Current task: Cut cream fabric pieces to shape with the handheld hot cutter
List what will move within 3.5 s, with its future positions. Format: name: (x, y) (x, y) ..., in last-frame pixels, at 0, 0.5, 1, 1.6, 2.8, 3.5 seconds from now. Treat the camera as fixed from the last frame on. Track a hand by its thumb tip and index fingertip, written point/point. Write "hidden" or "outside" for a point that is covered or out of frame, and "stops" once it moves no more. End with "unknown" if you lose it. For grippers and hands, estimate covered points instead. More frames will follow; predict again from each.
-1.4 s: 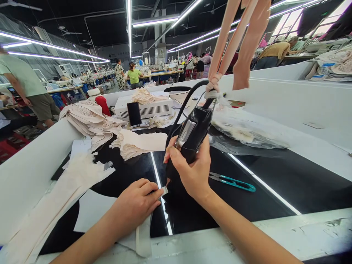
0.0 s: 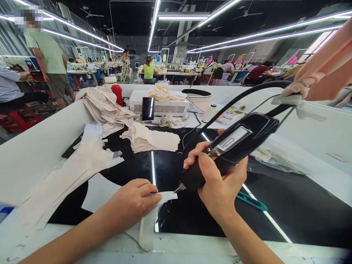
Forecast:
black handheld hot cutter: (230, 149) (213, 149) (220, 150) (223, 158) (238, 170) (233, 178)
left hand: (159, 199)/(162, 198) (159, 198)/(163, 199) (158, 199)/(162, 199) (157, 199)/(162, 199) (134, 208)/(157, 202) (151, 216)/(158, 206)
right hand: (196, 150)/(213, 145) (184, 151)/(200, 146) (190, 151)/(207, 146) (188, 160)/(206, 153) (193, 170)/(216, 166) (189, 179)/(211, 176)

